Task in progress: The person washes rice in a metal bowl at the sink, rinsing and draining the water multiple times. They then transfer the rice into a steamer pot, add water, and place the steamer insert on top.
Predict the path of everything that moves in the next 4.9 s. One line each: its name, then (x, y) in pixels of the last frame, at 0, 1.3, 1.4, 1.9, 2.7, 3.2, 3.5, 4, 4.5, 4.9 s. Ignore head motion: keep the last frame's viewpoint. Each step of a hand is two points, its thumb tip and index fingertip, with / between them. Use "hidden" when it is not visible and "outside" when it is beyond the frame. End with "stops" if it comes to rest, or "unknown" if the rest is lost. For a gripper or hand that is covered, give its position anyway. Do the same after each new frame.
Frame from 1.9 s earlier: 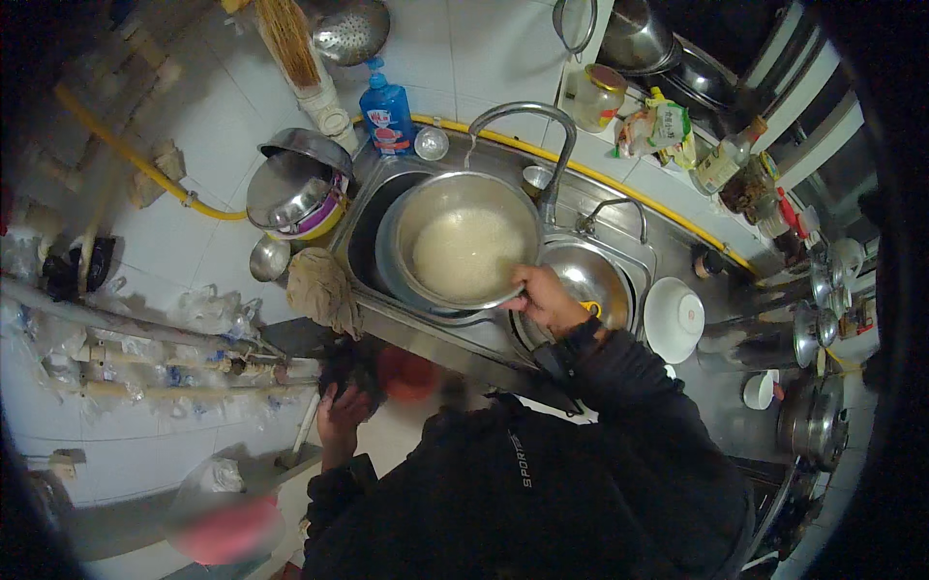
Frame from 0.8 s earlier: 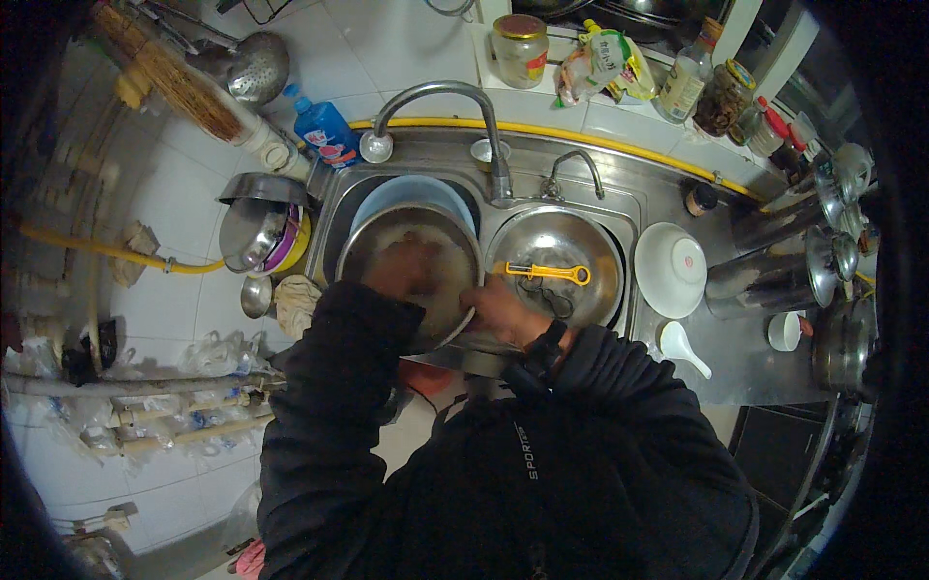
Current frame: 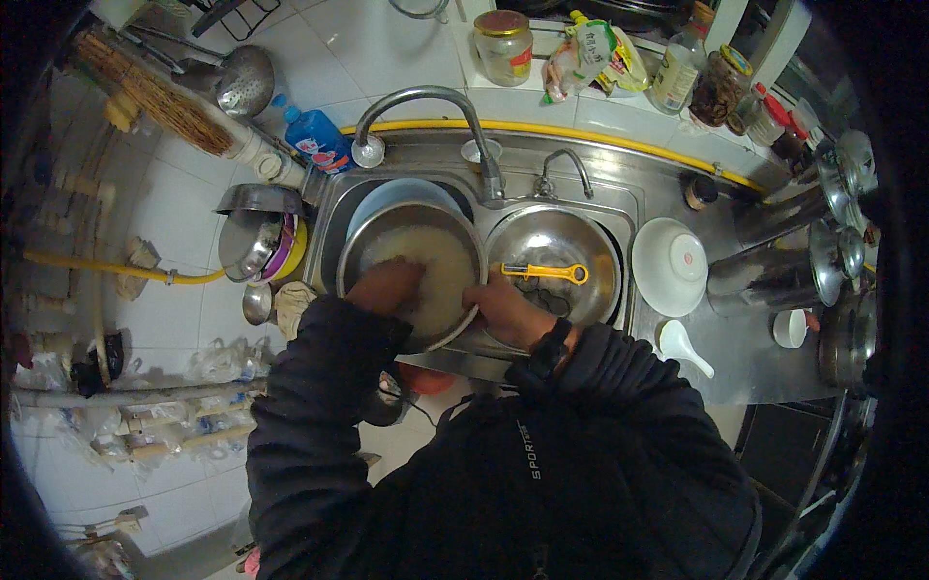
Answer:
metal bowl of rice: (412, 277) (417, 266) (419, 266) (414, 265) (420, 269) (425, 263) (425, 267) (412, 286) (340, 348) (296, 367)
left hand: (419, 304)/(424, 274) (453, 295)/(453, 284) (451, 309)/(451, 297) (420, 280)/(422, 243) (453, 290)/(454, 256) (412, 278)/(402, 263) (412, 286)/(403, 262) (367, 320)/(354, 284) (297, 387)/(278, 368) (287, 423)/(283, 407)
right hand: (461, 299)/(454, 283) (463, 285)/(455, 268) (466, 287)/(459, 269) (461, 283)/(457, 271) (467, 293)/(460, 267) (474, 286)/(468, 270) (476, 288)/(467, 277) (465, 304)/(459, 295) (392, 362)/(383, 345) (338, 388)/(333, 368)

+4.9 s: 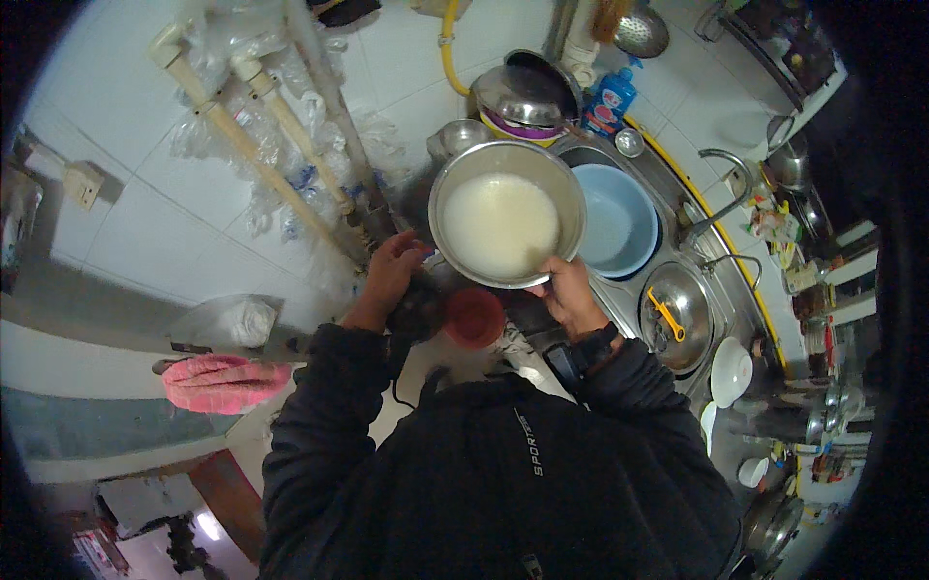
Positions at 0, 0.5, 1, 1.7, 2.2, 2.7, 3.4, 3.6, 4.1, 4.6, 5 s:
metal bowl of rice: (507, 215) (462, 195) (452, 197) (444, 194) (440, 195) (439, 192) (436, 189) stops
left hand: (416, 252)/(415, 236) (391, 249)/(400, 243) (378, 232)/(391, 232) (381, 232)/(393, 217) (379, 235)/(391, 218) (377, 235)/(391, 215) (376, 232)/(386, 206) stops
right hand: (540, 263)/(536, 245) (503, 236)/(497, 214) (485, 239)/(484, 219) (472, 238)/(480, 212) (466, 239)/(475, 210) (468, 240)/(479, 210) (467, 237)/(486, 202) (466, 237)/(485, 200) (465, 236)/(488, 194) stops

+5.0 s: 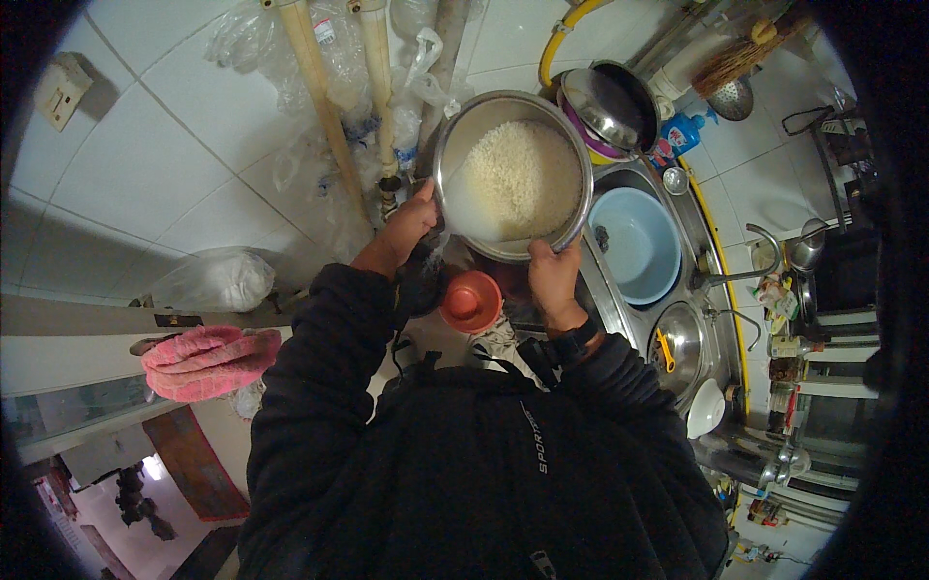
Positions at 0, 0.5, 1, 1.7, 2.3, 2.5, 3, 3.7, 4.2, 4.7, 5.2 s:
metal bowl of rice: (511, 175) (509, 173) (486, 179) (468, 187) (465, 191) stops
left hand: (436, 215)/(439, 180) (432, 214)/(434, 178) (414, 224)/(409, 187) (396, 238)/(397, 195) (401, 235)/(394, 204) (403, 237)/(398, 201) (405, 236)/(399, 202) (401, 241)/(397, 203) (402, 230)/(400, 204) (403, 221)/(408, 204) (407, 227)/(409, 196)
right hand: (535, 243)/(566, 202) (532, 239)/(567, 204) (509, 244)/(548, 208) (493, 244)/(533, 209) (492, 251)/(532, 211) stops

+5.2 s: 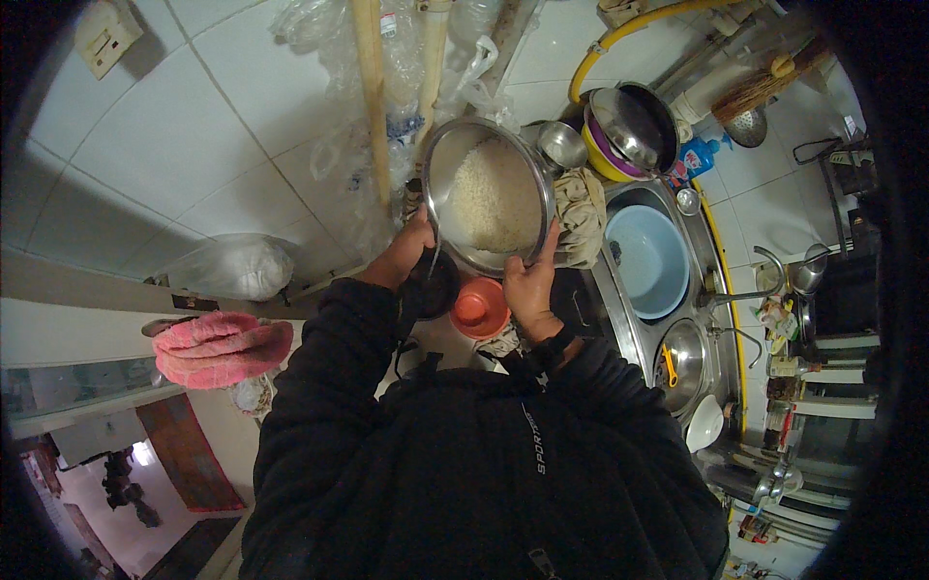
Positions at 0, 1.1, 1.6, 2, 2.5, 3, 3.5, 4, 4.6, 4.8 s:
left hand: (435, 228)/(436, 198) (430, 213)/(444, 216) (440, 222)/(442, 200) (439, 230)/(438, 200) (440, 228)/(435, 199) (442, 231)/(445, 203) stops

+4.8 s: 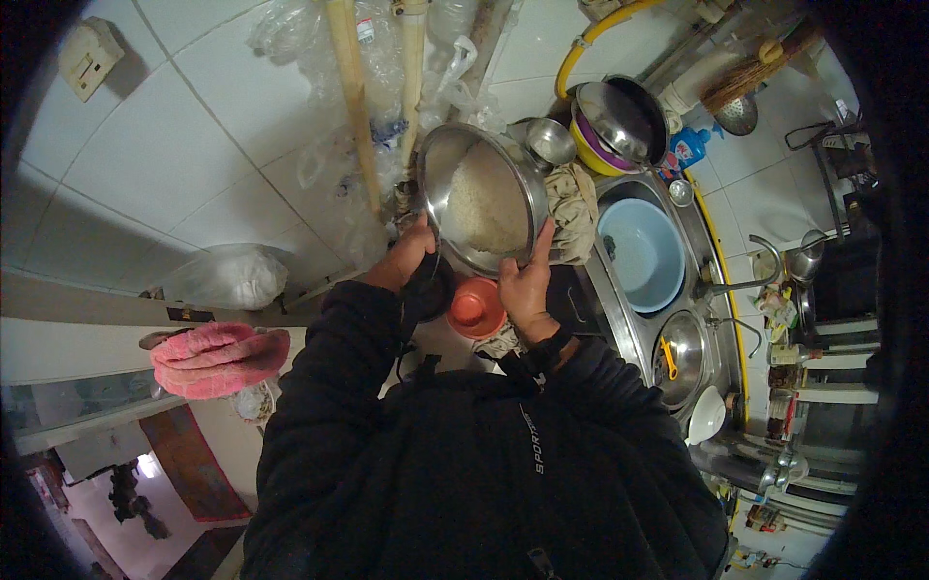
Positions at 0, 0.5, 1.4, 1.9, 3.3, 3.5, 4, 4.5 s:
metal bowl of rice: (483, 200) (483, 200) (511, 236) (631, 239) (684, 248) stops
left hand: (434, 239)/(436, 208) (430, 242)/(433, 206) (438, 254)/(447, 211) (584, 273)/(581, 248) (663, 259)/(657, 251) (661, 259)/(655, 251) (649, 257)/(647, 243) (658, 256)/(653, 244)
right hand: (509, 259)/(550, 219) (509, 259)/(551, 218) (536, 290)/(526, 274) (644, 294)/(634, 277) (691, 321)/(690, 317) (689, 321)/(688, 318) (690, 322)/(690, 318) (694, 331)/(693, 329)

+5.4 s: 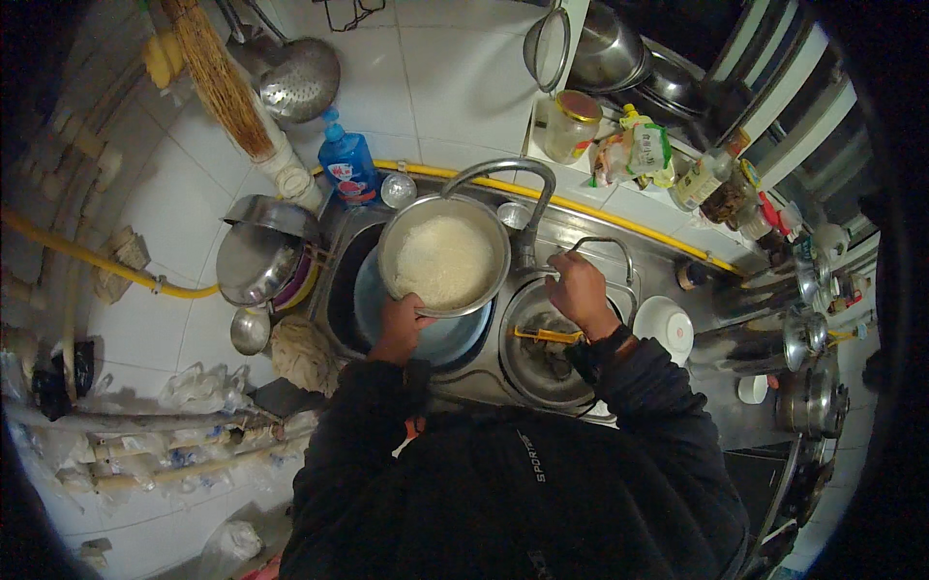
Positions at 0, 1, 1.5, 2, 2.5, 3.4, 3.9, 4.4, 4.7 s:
metal bowl of rice: (444, 255) (447, 278) (454, 281) (458, 291) (459, 279) (434, 302) (439, 295) (441, 296) (449, 289)
left hand: (421, 306)/(420, 294) (360, 339)/(355, 315) (356, 330)/(363, 319) (359, 332)/(364, 323) (369, 343)/(366, 326) (447, 313)/(442, 291) (430, 327)/(439, 300) (456, 324)/(472, 306) (435, 310)/(449, 291)
right hand: (547, 277)/(550, 268) (495, 304)/(488, 288) (500, 308)/(494, 303) (509, 312)/(505, 307) (508, 311)/(500, 301) (489, 323)/(482, 314) (492, 323)/(483, 312) (492, 320)/(485, 306) (497, 316)/(489, 303)

